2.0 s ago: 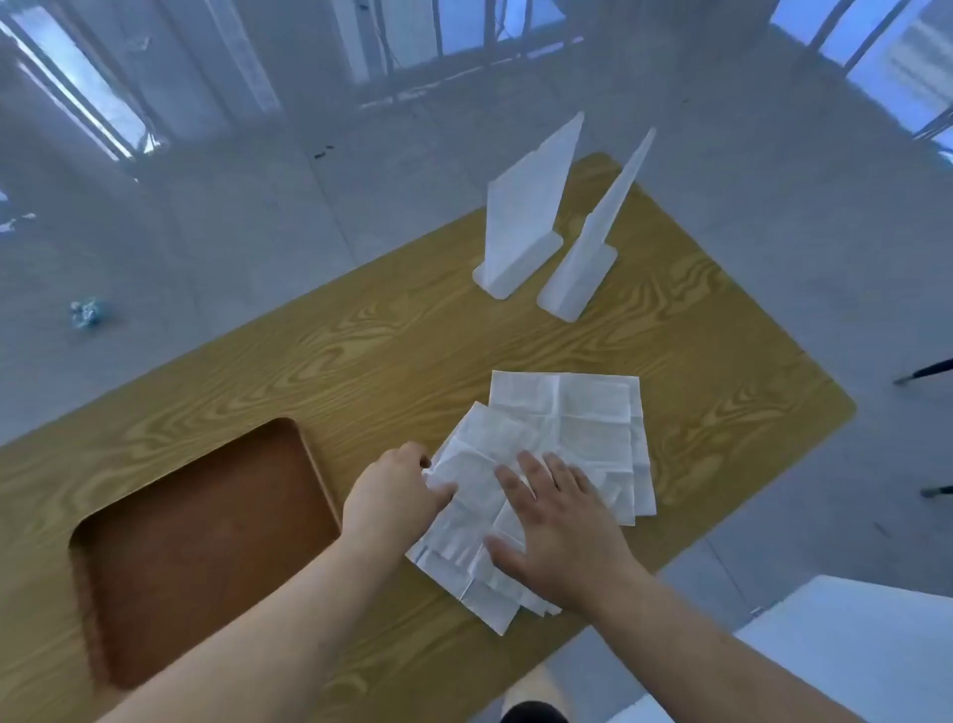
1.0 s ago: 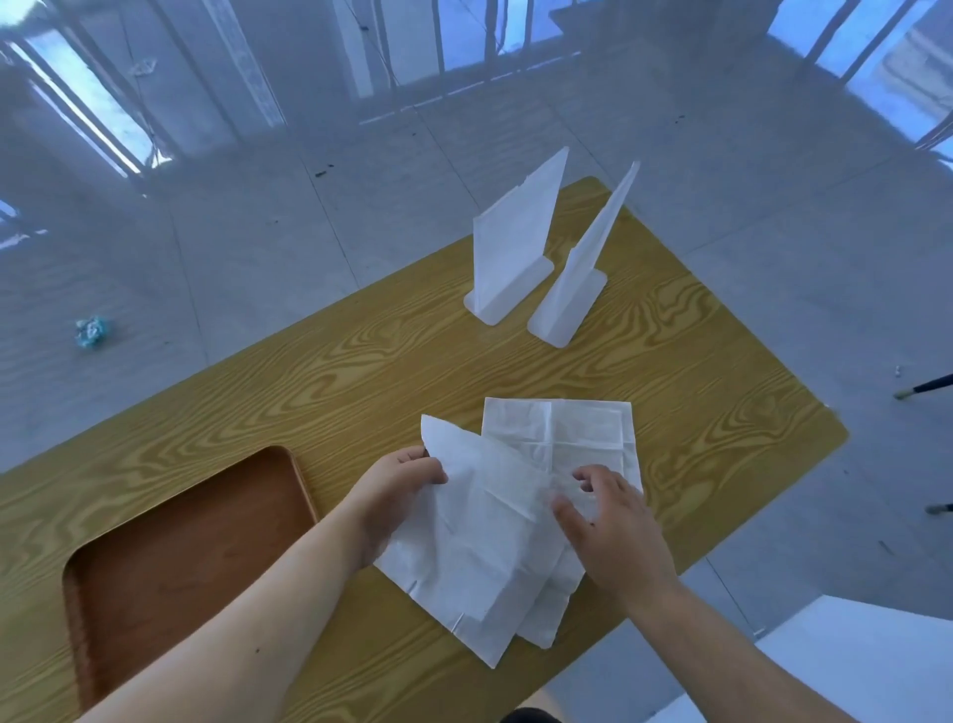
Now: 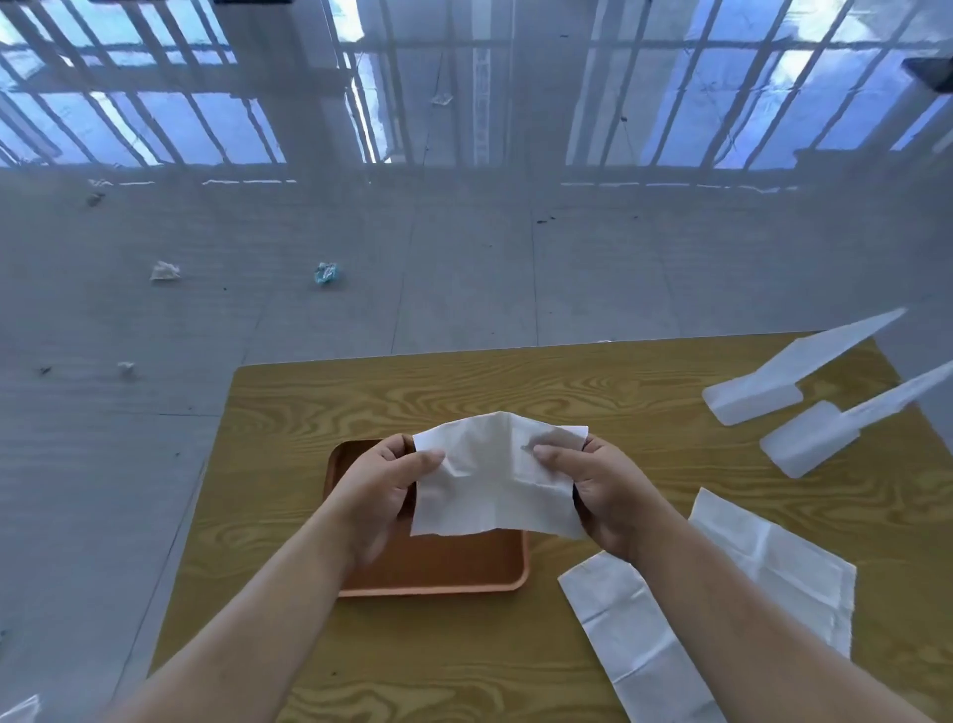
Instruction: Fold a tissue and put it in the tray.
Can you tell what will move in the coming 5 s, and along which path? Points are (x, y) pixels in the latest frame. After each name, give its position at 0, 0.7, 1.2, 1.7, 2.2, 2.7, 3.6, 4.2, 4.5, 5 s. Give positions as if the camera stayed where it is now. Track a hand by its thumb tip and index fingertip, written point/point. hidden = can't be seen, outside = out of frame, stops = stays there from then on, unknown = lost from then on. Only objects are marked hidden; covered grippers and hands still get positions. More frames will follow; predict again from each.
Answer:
white paper tissue: (499, 474) (479, 502) (466, 498) (466, 504) (455, 465) (439, 488) (466, 484) (453, 472) (462, 467) (455, 501)
left hand: (445, 458)/(444, 460) (419, 479)/(427, 493) (425, 474)/(425, 484) (411, 470)/(406, 489) (443, 462)/(447, 478) (442, 445)/(471, 458) (461, 464)/(469, 452) (446, 450)/(442, 436) (456, 482)/(407, 429) (407, 434)/(421, 454)
right hand: (536, 455)/(522, 452) (541, 479)/(526, 475) (524, 466)/(509, 470) (534, 467)/(525, 459) (472, 471)/(458, 450) (466, 478)/(443, 438) (466, 470)/(456, 452) (466, 496)/(463, 465) (470, 482)/(507, 401) (478, 497)/(459, 431)

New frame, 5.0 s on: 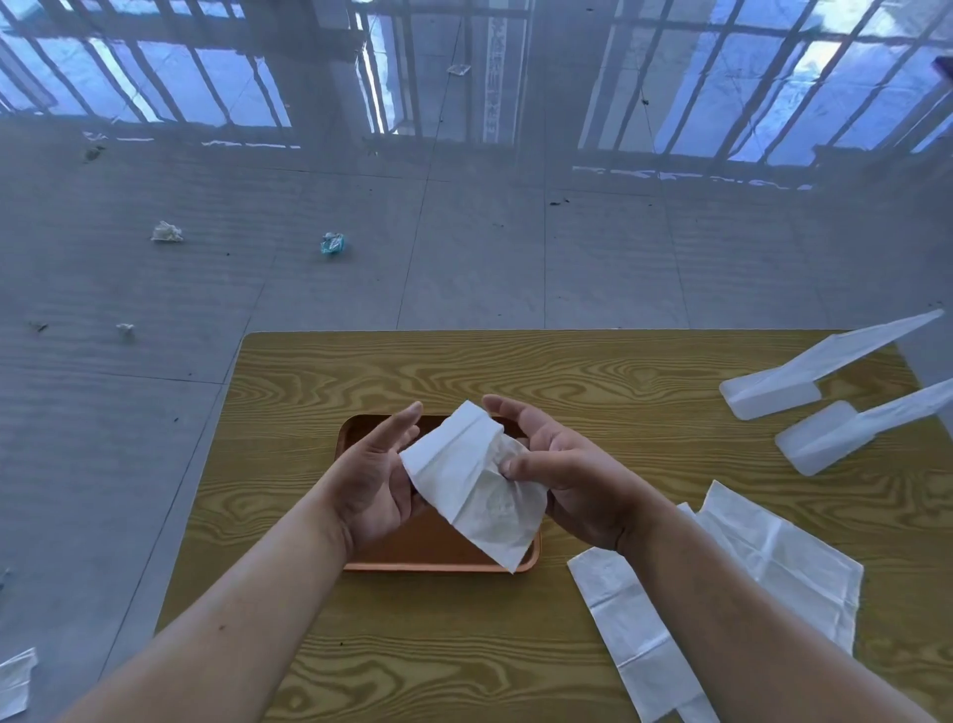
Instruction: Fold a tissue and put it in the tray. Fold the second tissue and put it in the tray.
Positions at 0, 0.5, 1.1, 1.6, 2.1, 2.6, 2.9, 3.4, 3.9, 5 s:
white paper tissue: (476, 480) (475, 469) (479, 449) (471, 443) (448, 438) (436, 472) (437, 486) (441, 480) (421, 476) (442, 489)
white paper tissue: (637, 619) (637, 619) (637, 619) (637, 619) (637, 619) (637, 619) (637, 619) (637, 619) (637, 619) (809, 603)
left hand: (427, 410)/(436, 431) (426, 398)/(416, 403) (480, 465)/(452, 415) (456, 453)/(452, 428) (448, 427)/(445, 426) (398, 447)/(425, 457) (416, 486)/(417, 456) (422, 530)/(411, 496) (492, 515)/(481, 480) (709, 537)/(706, 544)
right hand: (501, 476)/(481, 409) (506, 490)/(506, 440) (491, 463)/(517, 391) (485, 445)/(477, 406) (477, 413)/(473, 411) (476, 458)/(449, 458) (461, 484)/(457, 448) (452, 535)/(442, 492) (591, 571)/(578, 536) (762, 615)/(753, 607)

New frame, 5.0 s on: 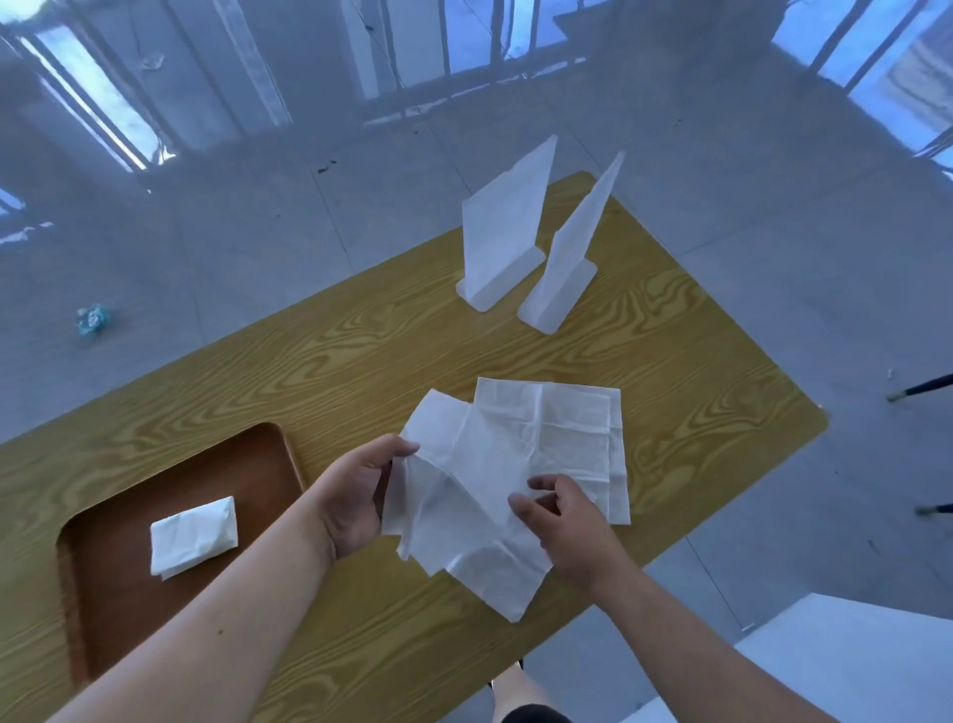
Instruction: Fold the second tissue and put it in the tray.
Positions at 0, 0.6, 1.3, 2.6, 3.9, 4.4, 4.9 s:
white paper tissue: (462, 484) (280, 480) (125, 504) (106, 501) (167, 541) (191, 533) (191, 533)
left hand: (424, 454)/(439, 457) (172, 480)/(171, 473) outside (60, 550)/(51, 517) (117, 561)/(108, 531) (271, 517)/(268, 520) (464, 484)/(437, 463)
right hand: (506, 495)/(525, 482) (319, 443)/(327, 437) (193, 470)/(204, 467) (93, 502)/(69, 441) (178, 532)/(175, 491) (369, 505)/(370, 493) (550, 490)/(566, 476)

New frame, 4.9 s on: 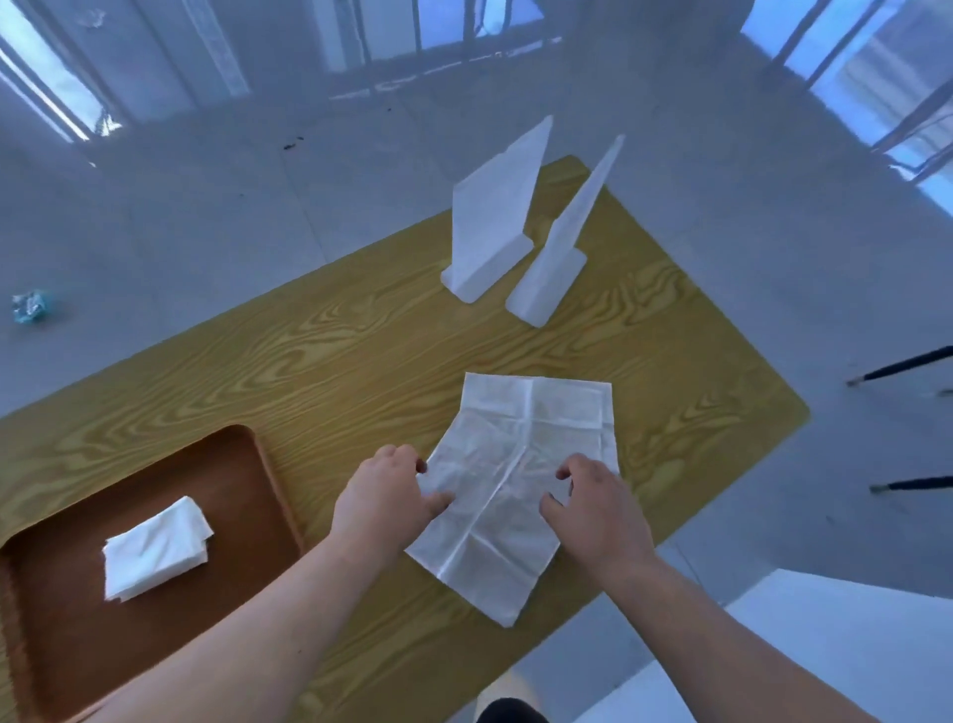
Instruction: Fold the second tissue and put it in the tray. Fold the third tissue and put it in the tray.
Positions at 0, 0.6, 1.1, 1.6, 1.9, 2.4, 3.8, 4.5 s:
white paper tissue: (491, 514) (501, 508) (460, 456) (276, 491) (119, 538) (9, 546) (67, 542) (134, 553)
left hand: (454, 486)/(424, 464) (495, 521)/(472, 496) (459, 515)/(411, 421) (232, 498)/(231, 503) (105, 506)/(129, 491) outside outside/(13, 547) (64, 583)/(29, 553)
right hand: (543, 491)/(559, 475) (534, 467)/(545, 470) (479, 433)/(468, 430) (343, 416)/(360, 357) (187, 478)/(221, 458) outside/(36, 473) (77, 531)/(18, 539) (139, 553)/(154, 497)

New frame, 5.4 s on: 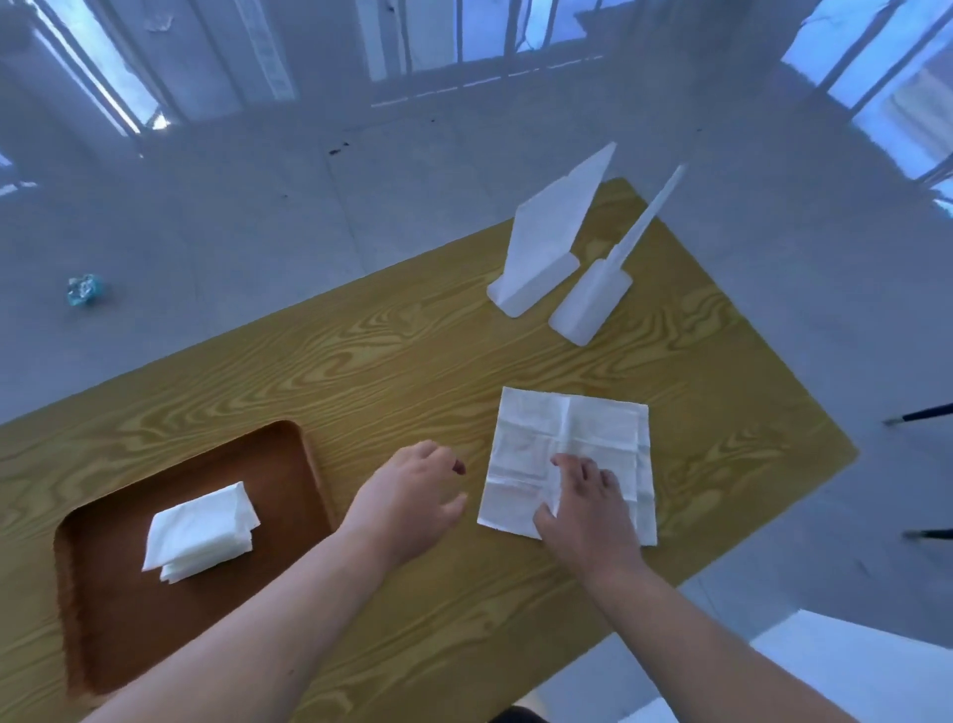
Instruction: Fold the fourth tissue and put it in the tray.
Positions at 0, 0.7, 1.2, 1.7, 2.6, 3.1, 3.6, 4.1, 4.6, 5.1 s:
white paper tissue: (558, 462) (537, 490) (542, 489) (417, 460) (409, 498) (423, 499) (429, 466) (330, 446) (234, 472) (234, 489)
left hand: (467, 488)/(463, 463) (531, 435)/(504, 408) (545, 435)/(522, 440) (393, 406)/(378, 383) (341, 497)/(313, 478) (405, 500)/(412, 455) (393, 457)/(396, 454) (218, 448)/(249, 489) (149, 521)/(158, 496) (136, 507)/(139, 488)
right hand: (544, 504)/(558, 459) (611, 511)/(591, 466) (585, 503)/(592, 462) (480, 457)/(474, 453) (420, 543)/(434, 485) (460, 506)/(462, 511) (450, 481)/(461, 442) (303, 461)/(307, 442) (232, 489)/(183, 482) (189, 484)/(203, 428)

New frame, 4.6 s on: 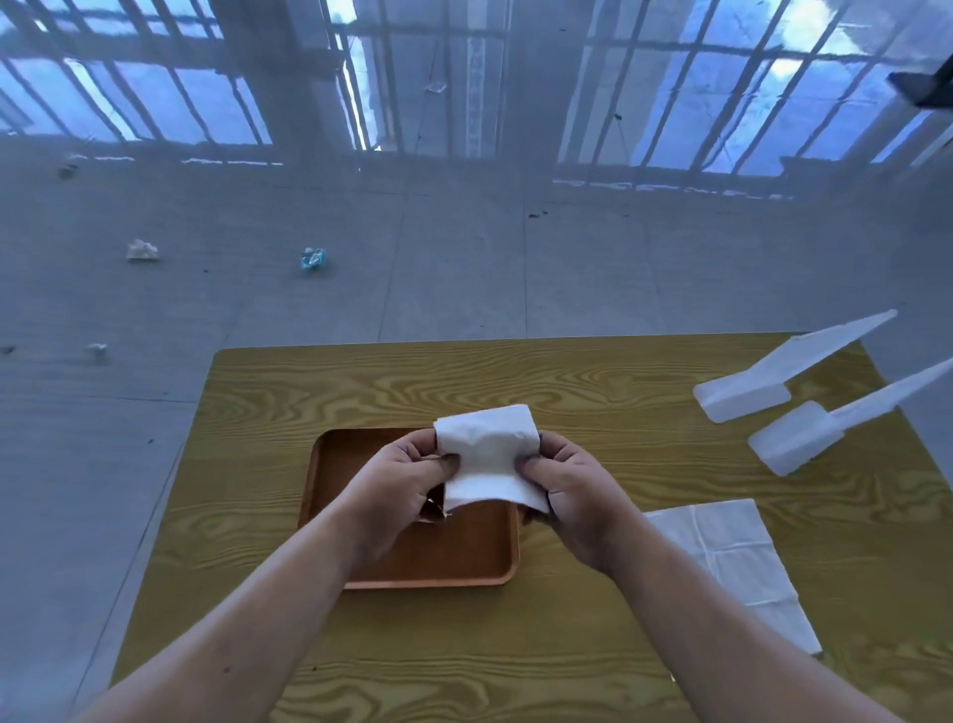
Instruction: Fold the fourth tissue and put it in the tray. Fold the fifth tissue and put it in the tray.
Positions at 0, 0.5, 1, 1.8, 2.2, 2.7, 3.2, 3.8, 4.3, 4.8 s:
white paper tissue: (490, 458) (491, 471) (478, 462) (412, 491) (395, 491) (395, 491) (395, 491) (395, 491) (395, 491) hidden
white paper tissue: (730, 574) (730, 574) (730, 574) (730, 574) (730, 574) (659, 570) (647, 574) (577, 490) (501, 498) (442, 485)
left hand: (453, 469)/(475, 455) (456, 455)/(474, 444) (468, 467)/(460, 467) (398, 490)/(353, 461) (467, 526)/(459, 528) (630, 580)/(633, 533) (635, 544)/(632, 540) (591, 435)/(538, 395) (491, 507)/(484, 486) (417, 468)/(418, 470)
right hand: (517, 473)/(491, 452) (514, 457)/(514, 418) (497, 464)/(481, 460) (443, 484)/(458, 458) (558, 537)/(579, 499) (676, 617)/(671, 567) (728, 605)/(728, 605) (625, 507)/(631, 456) (528, 495)/(514, 461) (460, 443)/(449, 450)

